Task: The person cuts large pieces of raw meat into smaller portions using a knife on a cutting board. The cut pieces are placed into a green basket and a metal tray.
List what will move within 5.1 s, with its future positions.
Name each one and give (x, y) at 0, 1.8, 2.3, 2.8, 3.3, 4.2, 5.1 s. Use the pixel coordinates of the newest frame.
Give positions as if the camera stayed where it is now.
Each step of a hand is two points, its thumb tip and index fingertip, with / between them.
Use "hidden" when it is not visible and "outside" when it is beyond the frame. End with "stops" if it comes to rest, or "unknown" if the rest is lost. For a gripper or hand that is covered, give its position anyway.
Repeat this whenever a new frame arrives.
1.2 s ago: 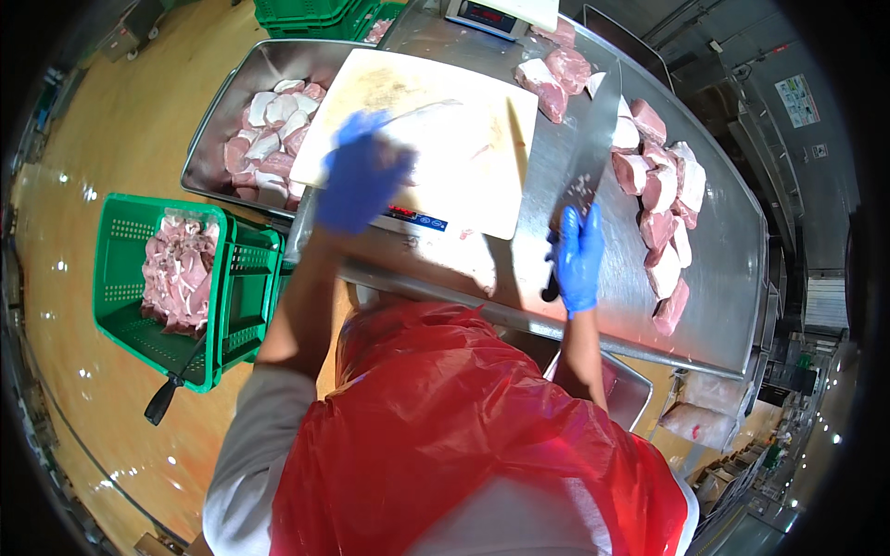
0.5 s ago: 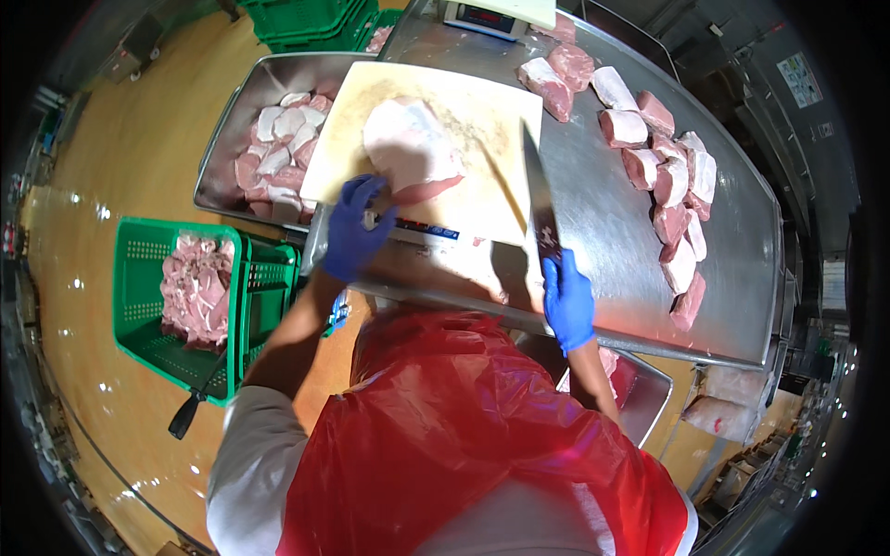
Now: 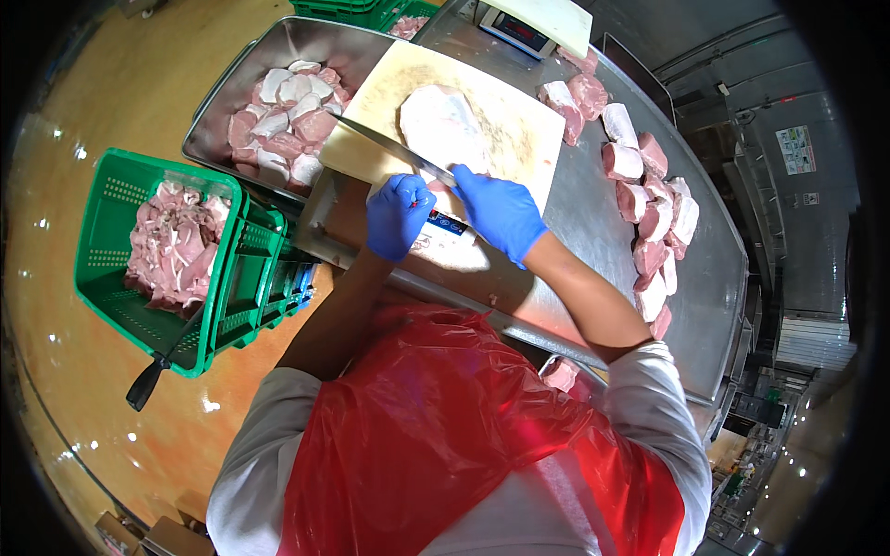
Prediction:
large kitchen knife: (414, 160) (560, 195) (424, 125) (538, 232) (484, 206) (532, 239) (579, 198)
fat-capped pork chunk: (445, 131) (468, 133) (469, 131) (469, 131) (469, 131) (469, 131) (482, 127)
thin pork trimming: hidden hidden (429, 154) (429, 154) (428, 156) (227, 166) hidden
left hand: (424, 191)/(420, 190) (433, 146)/(467, 113) (395, 220)/(400, 204) (432, 182)/(428, 173) (437, 177)/(429, 178) (204, 185)/(203, 179) (494, 142)/(489, 93)
right hand: (470, 198)/(463, 181) (556, 232)/(558, 232) (453, 170)/(460, 156) (574, 275)/(578, 267) (520, 250)/(525, 241) (555, 288)/(563, 270) (566, 254)/(574, 247)

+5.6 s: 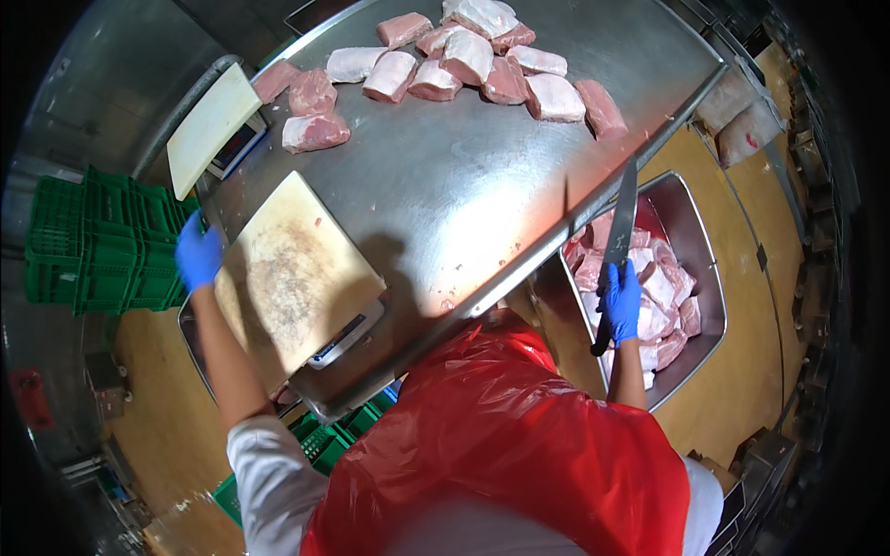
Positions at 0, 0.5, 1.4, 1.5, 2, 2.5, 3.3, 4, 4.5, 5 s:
large kitchen knife: (619, 243) (624, 263) (541, 157) (508, 156) (331, 240) (280, 312) (255, 324) (278, 327) (357, 331) (321, 243)
thick marbled pork chunk: (435, 81) (424, 86) (304, 230) (254, 275) (252, 337) stops
reddish pork end slice: hidden hidden hidden hidden hidden (277, 338) (282, 338) (310, 370) (280, 394) hidden
left hand: (209, 240)/(193, 227) (441, 94)/(409, 70) (311, 261)/(300, 237) (284, 288)/(259, 273) (266, 383)/(253, 382) (293, 336)/(274, 344) (288, 338)/(272, 345) (322, 383)/(308, 363) (272, 416)/(269, 408) (257, 435)/(238, 432)
right hand: (608, 263)/(607, 263) (621, 294)/(624, 294) (552, 192)/(552, 192) (524, 190)/(523, 189) (362, 273)/(368, 264) (329, 318)/(322, 306) (307, 334)/(300, 325) (342, 355)/(331, 340) (413, 344)/(404, 333) (357, 297)/(363, 283)

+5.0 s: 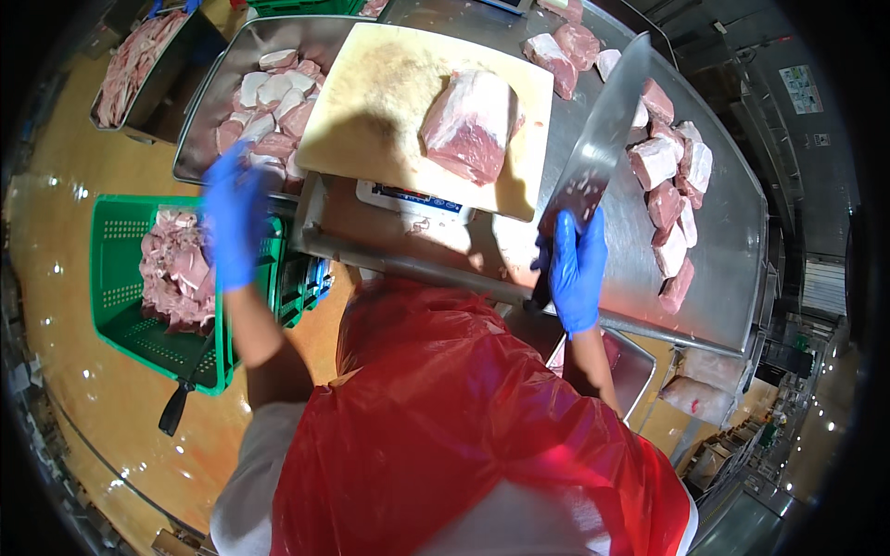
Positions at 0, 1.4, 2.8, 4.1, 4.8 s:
large kitchen knife: (591, 164) (529, 196) (601, 157) (428, 151) (388, 100)
left hand: (262, 179)/(243, 153) (355, 194)/(354, 181) (400, 117)/(388, 82) (390, 149)/(385, 154) (396, 146)/(388, 147)
right hand: (561, 217)/(563, 213) (570, 226)/(573, 217) (588, 195)/(589, 193) (470, 206)/(469, 188) (418, 149)/(426, 132)

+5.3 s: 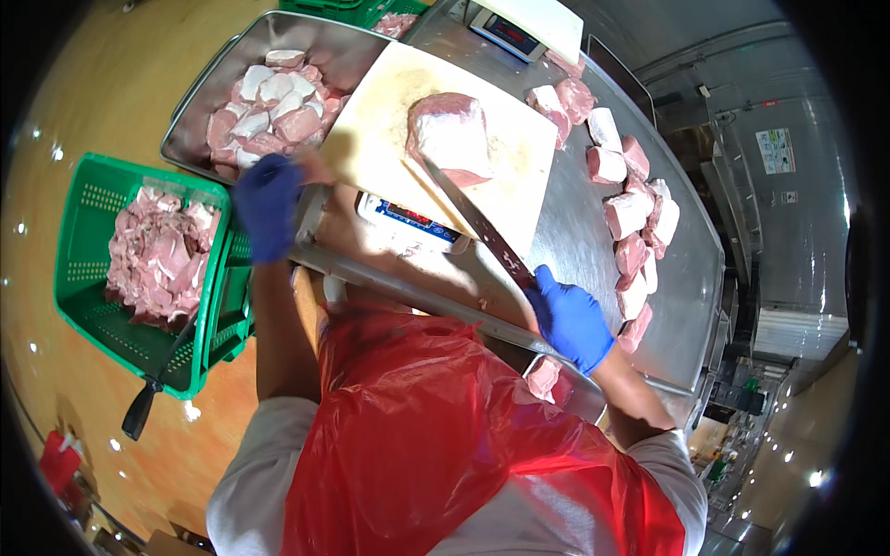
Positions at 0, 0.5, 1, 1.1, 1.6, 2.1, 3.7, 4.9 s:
large kitchen knife: (494, 242) (566, 193) (512, 196) (486, 170) (453, 181) (514, 177) (504, 230) (601, 272)
thick marbled pork chunk: (449, 138) (449, 136) (462, 144) (462, 145) (462, 145) (462, 145) (462, 145) (430, 132)
pink pork slice: hidden hidden hidden hidden (423, 167) (425, 161) (393, 171) hidden
left hand: (293, 168)/(292, 174) (468, 153)/(438, 108) (435, 189)/(433, 154) (427, 211)/(426, 181) (367, 172)/(365, 158) (439, 166)/(425, 162) (383, 169)/(359, 151) (428, 147)/(438, 113)
right hand: (533, 297)/(541, 283) (548, 246)/(552, 236) (513, 247)/(518, 243) (492, 227)/(503, 221) (475, 231)/(485, 219) (518, 236)/(531, 232) (553, 264)/(546, 251) (587, 311)/(593, 308)

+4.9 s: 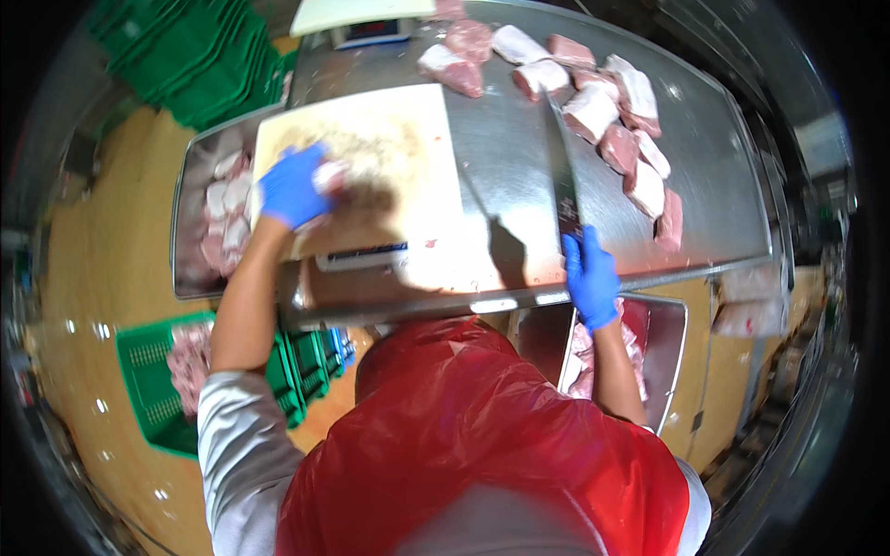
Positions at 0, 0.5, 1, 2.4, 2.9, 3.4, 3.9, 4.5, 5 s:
large kitchen knife: (565, 195) (632, 301) (619, 395) (371, 174) (417, 199) (383, 155) (399, 113) (313, 193) (483, 185)
squarish pork loin chunk: (619, 147) (619, 147) (595, 148) (332, 179) (332, 179) (347, 174) (351, 175) (338, 173) (338, 173)
small pork slice: hidden hidden hidden hidden hidden hidden hidden (340, 215) (304, 260)
left hand: (329, 188)/(322, 154) (505, 112)/(514, 87) (611, 150)/(608, 138) (327, 228)/(314, 214) (331, 231)/(329, 234) (394, 210)/(389, 200) (380, 213)/(367, 198) (342, 241)/(336, 235) (299, 265)/(292, 269)
right hand: (571, 243)/(579, 236) (616, 324)/(617, 324) (593, 411)/(593, 417) (407, 221)/(410, 211) (475, 208)/(469, 196) (436, 185)/(441, 175) (418, 154)/(425, 148) (361, 215)/(369, 203) (535, 182)/(528, 173)

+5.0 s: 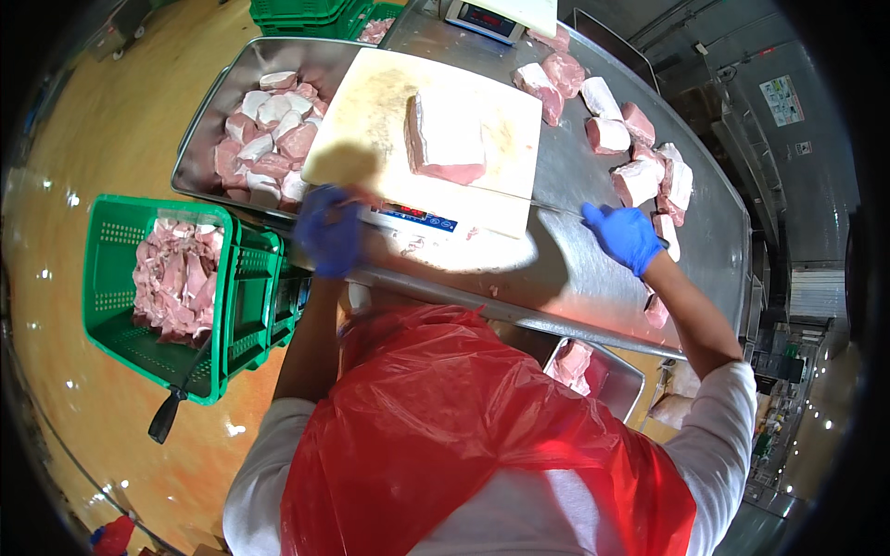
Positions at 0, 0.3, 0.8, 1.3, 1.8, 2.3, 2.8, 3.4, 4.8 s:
large kitchen knife: (545, 206) (571, 204) (572, 167) (542, 164) (383, 143) (486, 183) (575, 134) (638, 260) (638, 310)
squarish pork loin chunk: (446, 135) (446, 135) (469, 141) (439, 136) (417, 136) (417, 136) (417, 136) hidden hidden
long fat-topped pork chunk: (637, 182) (637, 182) (637, 182) (637, 182) (637, 182) (637, 182) (637, 182) (637, 182) (615, 204)
small pork slice: (357, 199) (164, 258) hidden hidden hidden hidden hidden hidden hidden
left hand: (348, 202)/(342, 202) (179, 257)/(169, 243) (460, 164)/(486, 120) (459, 172)/(460, 155) (403, 194)/(398, 188) (288, 219)/(280, 218) (344, 144)/(337, 115) (297, 86)/(297, 46) (589, 208)/(583, 198)
right hand: (590, 223)/(587, 213) (568, 249)/(568, 247) (560, 215)/(558, 216) (548, 209)/(551, 207) (430, 187)/(439, 178) (540, 220)/(548, 211) (567, 179)/(561, 177) (621, 294)/(621, 294) (620, 331)/(614, 330)

